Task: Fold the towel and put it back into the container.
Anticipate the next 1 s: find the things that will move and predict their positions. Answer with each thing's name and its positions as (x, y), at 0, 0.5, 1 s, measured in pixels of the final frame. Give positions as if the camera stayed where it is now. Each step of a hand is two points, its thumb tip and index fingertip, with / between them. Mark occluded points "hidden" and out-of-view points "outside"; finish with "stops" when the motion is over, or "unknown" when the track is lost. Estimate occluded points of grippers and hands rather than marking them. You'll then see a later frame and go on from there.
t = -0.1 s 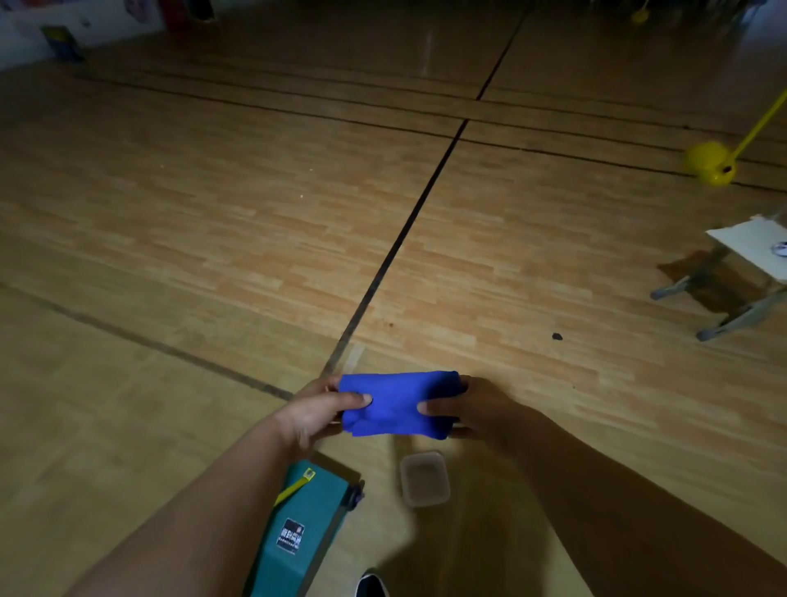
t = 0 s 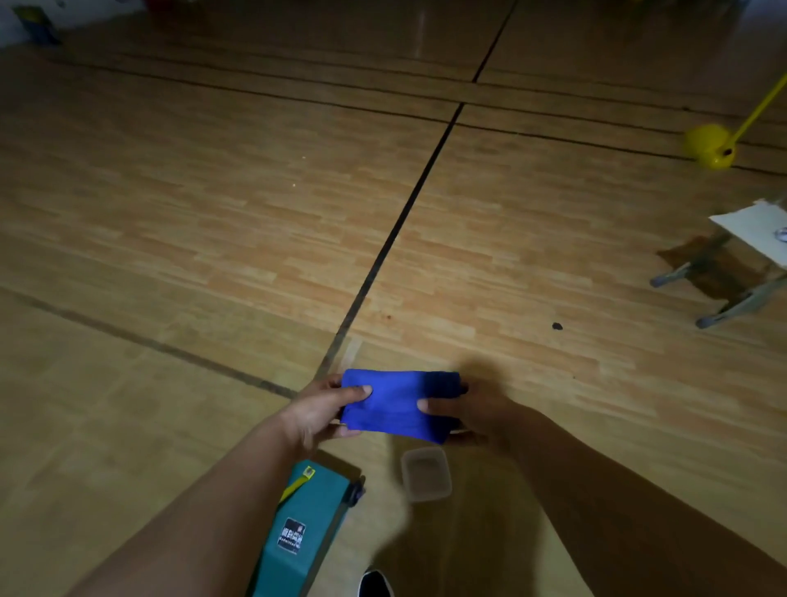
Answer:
folded blue towel: (398, 402) (411, 446) (421, 472)
left hand: (371, 392)/(366, 390) (375, 450)/(374, 435) (395, 483)/(392, 463)
right hand: (417, 409)/(426, 390) (434, 447)/(436, 438) (448, 481)/(448, 469)

